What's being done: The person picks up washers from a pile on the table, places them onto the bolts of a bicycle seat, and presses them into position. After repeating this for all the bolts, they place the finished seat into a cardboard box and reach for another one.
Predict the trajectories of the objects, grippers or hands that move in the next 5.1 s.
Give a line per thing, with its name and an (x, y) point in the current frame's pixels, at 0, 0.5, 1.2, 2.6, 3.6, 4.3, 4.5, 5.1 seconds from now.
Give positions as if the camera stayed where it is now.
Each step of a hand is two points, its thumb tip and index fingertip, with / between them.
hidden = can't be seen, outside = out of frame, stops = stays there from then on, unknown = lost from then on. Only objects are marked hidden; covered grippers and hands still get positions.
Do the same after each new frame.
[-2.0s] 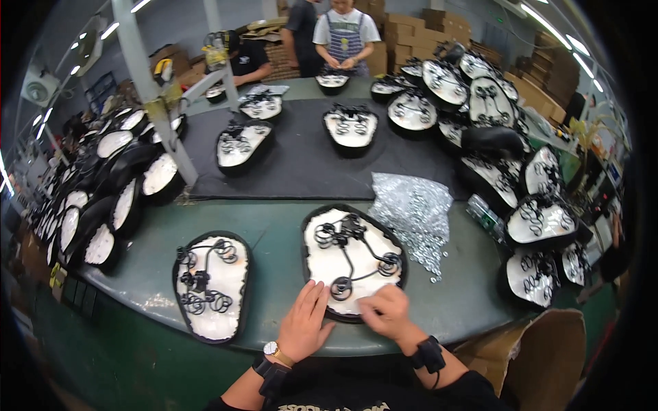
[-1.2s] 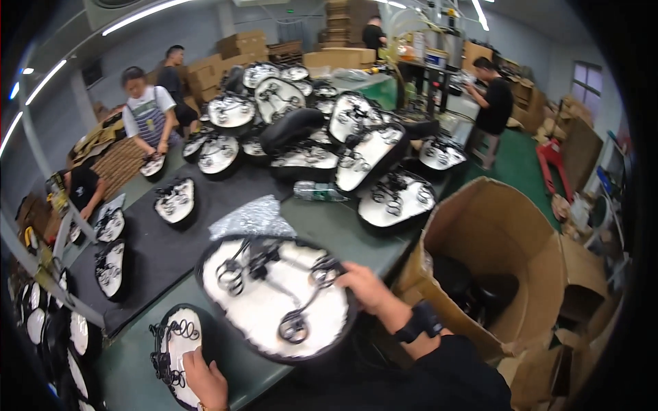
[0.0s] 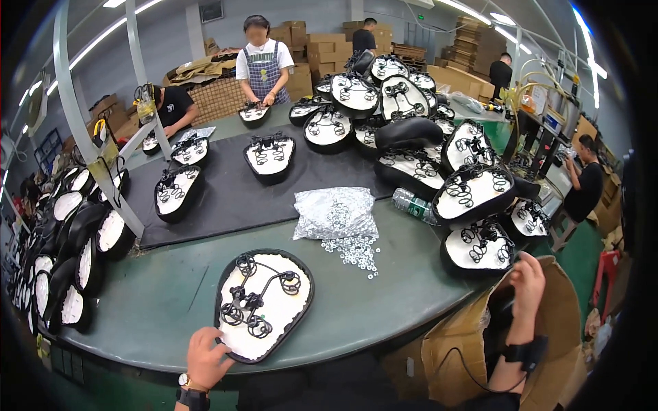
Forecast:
black bicycle seat with white underside and springs: (263, 303) (272, 289) (280, 278) (274, 278) (262, 274) (272, 270) stops
left hand: (235, 360)/(227, 349) (305, 346)/(292, 341) (324, 334)/(299, 297) (318, 325)/(298, 291) (298, 323)/(284, 296) (311, 312)/(293, 289) (311, 314)/(291, 287) (304, 322)/(287, 299)
right hand: (523, 262)/(520, 252) (352, 273)/(347, 264) (315, 297)/(314, 292) (305, 308)/(306, 291) (293, 313)/(295, 300) (303, 303)/(299, 282) (306, 304)/(301, 289) (350, 276)/(347, 267)

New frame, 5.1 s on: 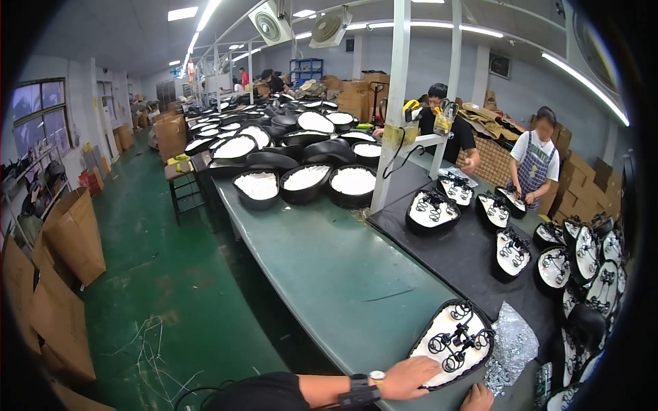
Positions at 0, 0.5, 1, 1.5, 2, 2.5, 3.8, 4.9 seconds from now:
black bicycle seat with white underside and springs: (454, 342) (441, 344) (443, 339) (443, 339) (443, 339) (450, 331) (457, 334) (461, 327)
small metal washer: hidden hidden (409, 390) (409, 373) hidden hidden hidden hidden
left hand: (423, 391)/(439, 367) (408, 398)/(410, 390) (406, 393)/(414, 389) (402, 374)/(406, 368) (413, 363)/(414, 356) (424, 350)/(424, 345) (425, 349)/(431, 342) (420, 366)/(427, 348)
right hand: (470, 392)/(476, 384) (478, 397)/(483, 389) (412, 391)/(414, 388) (415, 378)/(418, 376) (422, 369)/(422, 368) (430, 357)/(433, 351) (423, 363)/(435, 350) (425, 362)/(427, 356)

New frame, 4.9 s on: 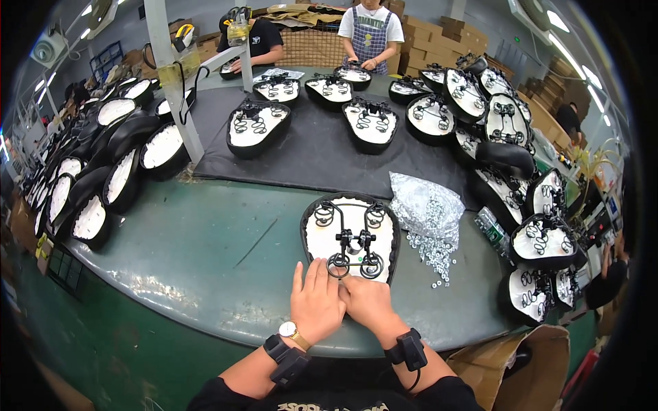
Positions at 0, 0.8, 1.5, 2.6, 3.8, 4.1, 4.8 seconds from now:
black bicycle seat with white underside and springs: (351, 240) (348, 244) (331, 298) (353, 260) (347, 257) stops
left hand: (341, 295)/(333, 273) (328, 294)/(327, 265) (273, 279)/(282, 264) (341, 326)/(348, 317) (379, 317)/(376, 280) (379, 314)/(373, 280) (378, 314)/(371, 282)
right hand: (343, 286)/(340, 277) (341, 287)/(336, 278) (400, 271)/(401, 261) (416, 297)/(418, 294) (373, 280)/(379, 275) (377, 283)/(382, 275) (379, 301)/(381, 285)

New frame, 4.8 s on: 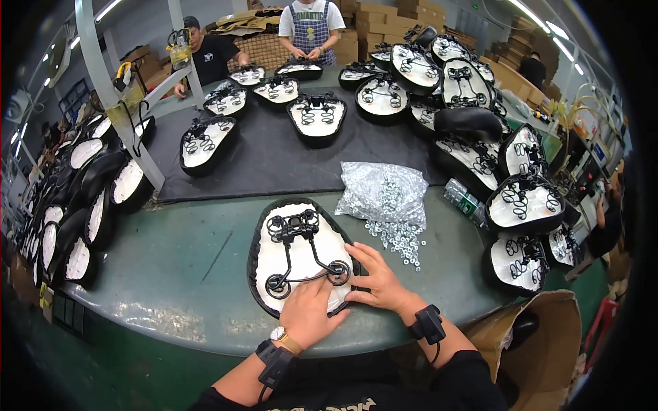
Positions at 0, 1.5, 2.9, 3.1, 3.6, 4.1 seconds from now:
left hand: (346, 311)/(333, 279) (288, 325)/(285, 320) (287, 282)/(290, 272) stops
right hand: (346, 297)/(345, 280) (304, 320)/(296, 314) (304, 289)/(299, 285) (300, 293)/(299, 289) stops

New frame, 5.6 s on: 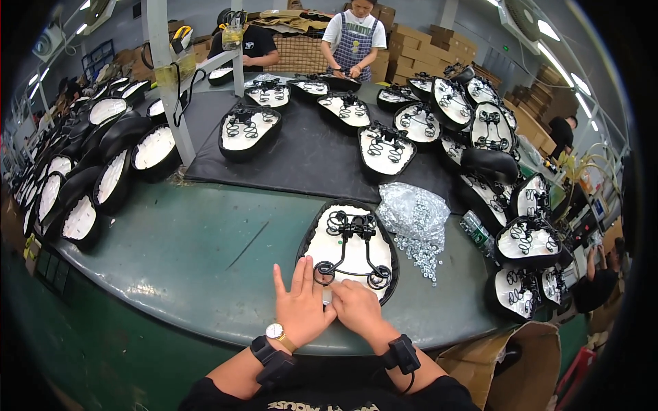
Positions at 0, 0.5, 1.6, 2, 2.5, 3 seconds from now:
black bicycle seat with white underside and springs: (347, 254) (347, 254) (346, 252) (347, 253) (347, 258) (393, 272)
left hand: (331, 303)/(319, 276) (328, 304)/(315, 282) (323, 303)/(316, 279) (321, 304)/(314, 271) (314, 297)/(301, 264) (329, 291)/(331, 270)
right hand: (334, 294)/(331, 287) (334, 293)/(331, 289) (329, 295)/(326, 288) (329, 296)/(327, 284) (343, 297)/(340, 287) (419, 315)/(439, 287)

